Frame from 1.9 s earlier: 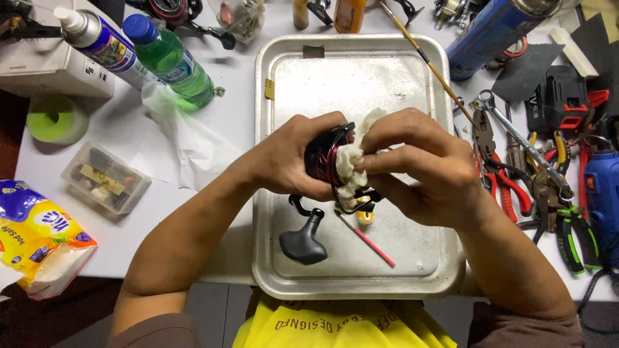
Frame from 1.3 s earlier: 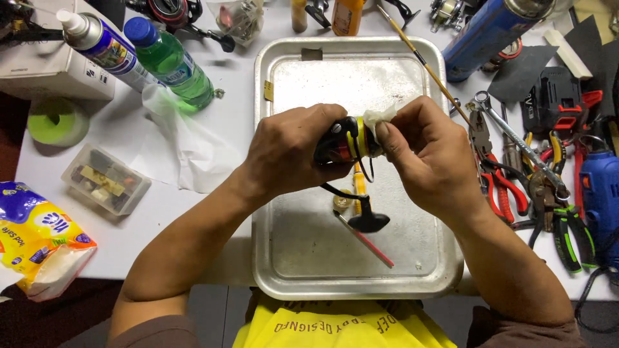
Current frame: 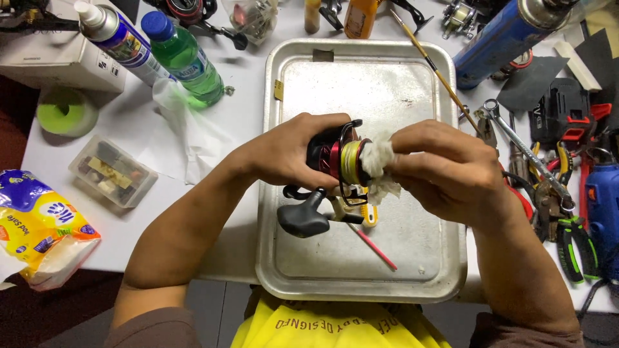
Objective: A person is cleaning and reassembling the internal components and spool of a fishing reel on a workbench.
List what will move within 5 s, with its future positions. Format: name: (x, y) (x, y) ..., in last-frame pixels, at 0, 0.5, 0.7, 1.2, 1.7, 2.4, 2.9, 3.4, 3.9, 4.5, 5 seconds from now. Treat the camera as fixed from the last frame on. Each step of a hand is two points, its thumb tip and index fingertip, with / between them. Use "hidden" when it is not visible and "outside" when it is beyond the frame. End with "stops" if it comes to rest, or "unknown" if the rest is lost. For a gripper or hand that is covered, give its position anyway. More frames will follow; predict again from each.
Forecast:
black and red spinning reel with yellow line: (335, 162) (335, 154) (338, 162) (336, 154) (336, 162) (340, 161) (337, 148) (342, 152) (340, 160) (289, 83) (290, 97)
crumpled stained white tissue: (379, 166) (387, 160) (386, 165) (385, 162) (381, 159) (386, 161) (387, 154) (399, 146) (383, 168) (367, 146) (380, 132)
left hand: (340, 189)/(355, 152) (348, 183)/(352, 145) (349, 194)/(369, 157) (350, 184)/(369, 147) (349, 191)/(362, 161) (355, 197)/(351, 158) (353, 179)/(351, 143) (356, 181)/(349, 147) (343, 179)/(353, 162) (280, 65)/(310, 78) (307, 94)/(312, 83)
right hand: (392, 175)/(389, 162) (399, 162)/(393, 145) (394, 169)/(397, 158) (400, 156)/(387, 145) (388, 162)/(391, 156) (390, 169)/(395, 156) (394, 156)/(393, 141) (408, 141)/(412, 129) (386, 165)/(387, 147) (379, 134)/(371, 120) (393, 137)/(383, 100)

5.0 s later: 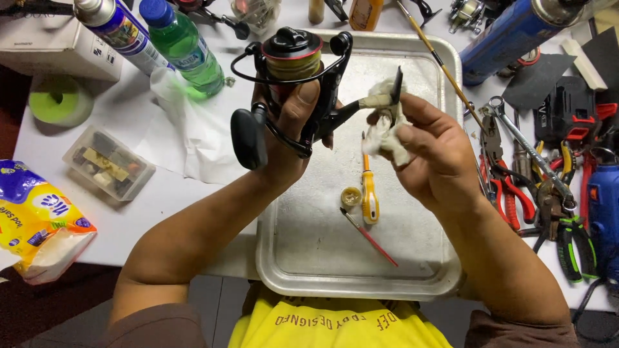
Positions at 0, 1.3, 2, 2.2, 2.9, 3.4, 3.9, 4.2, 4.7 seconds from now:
black and red spinning reel with yellow line: (296, 89) (330, 162) (327, 159) (324, 157) (332, 161) (341, 154) (353, 168) (345, 145) (345, 156)
crumpled stained white tissue: (387, 128) (372, 149) (382, 153) (377, 146) (384, 150) (395, 150) (394, 169) (409, 148) (394, 162)
left hand: (314, 86)/(319, 75) (339, 177)/(347, 168) (332, 189)/(331, 144) (332, 187)/(324, 154) (338, 187)/(340, 139) (341, 179)/(346, 128) (353, 170)/(349, 141) (349, 171)/(351, 116) (349, 184)/(357, 129)
right hand: (400, 133)/(390, 95) (389, 165)/(375, 149) (388, 156)/(385, 145) (379, 171)/(378, 154) (385, 167)/(385, 152) (397, 145)/(398, 135) (386, 161)/(384, 167) (408, 157)/(406, 138) (386, 165)/(392, 152)

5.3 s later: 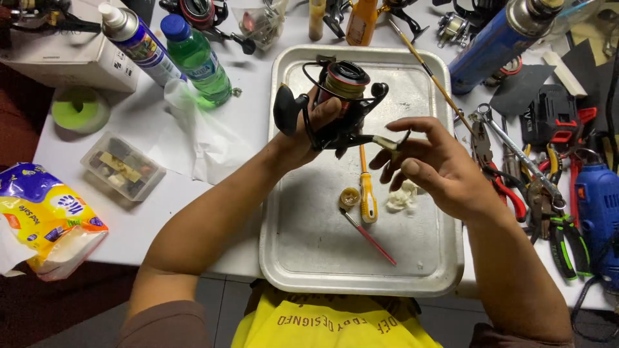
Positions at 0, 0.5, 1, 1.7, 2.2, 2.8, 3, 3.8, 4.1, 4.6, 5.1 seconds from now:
black and red spinning reel with yellow line: (340, 104) (353, 111) (357, 133) (357, 144) (344, 103) (351, 132) (357, 131) (354, 137) (353, 136) (356, 142) (354, 132)
left hand: (339, 105)/(359, 95) (345, 105)/(361, 86) (349, 111)/(371, 90) (348, 121)/(361, 92) (315, 74)/(347, 68) (351, 121)/(365, 111) (345, 102)/(362, 106) (348, 109)/(356, 104) (350, 110)/(355, 103) (352, 111)/(363, 108) (343, 108)/(353, 101)
right hand: (406, 167)/(391, 129) (416, 126)/(410, 158) (402, 135)/(385, 115) (384, 163)/(381, 117) (426, 92)/(387, 88) (388, 116)/(387, 125) (389, 116)/(377, 130) (373, 130)/(379, 135) (377, 145)/(375, 121) (379, 117)/(386, 158) (388, 133)/(395, 135)

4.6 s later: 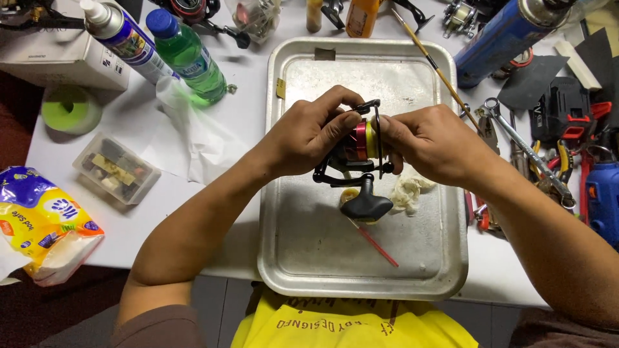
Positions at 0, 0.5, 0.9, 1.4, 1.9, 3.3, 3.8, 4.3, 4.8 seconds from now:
black and red spinning reel with yellow line: (356, 145) (354, 136) (357, 134) (351, 128) (352, 129) (415, 77) (400, 95) (408, 90) (404, 90)
left hand: (351, 114)/(363, 109) (342, 112)/(354, 102) (347, 137)/(350, 99) (346, 126)/(347, 95) (352, 125)/(354, 99) (348, 162)/(336, 159) (337, 95)/(336, 94) (356, 200)/(368, 186) (322, 158)/(323, 152)
right hand: (381, 119)/(388, 161) (390, 136)/(398, 137) (394, 122)/(395, 109) (377, 126)/(381, 113) (372, 111)/(387, 136) (503, 95)/(467, 145) (473, 114)/(446, 160) (465, 114)/(443, 161) (467, 121)/(447, 162)

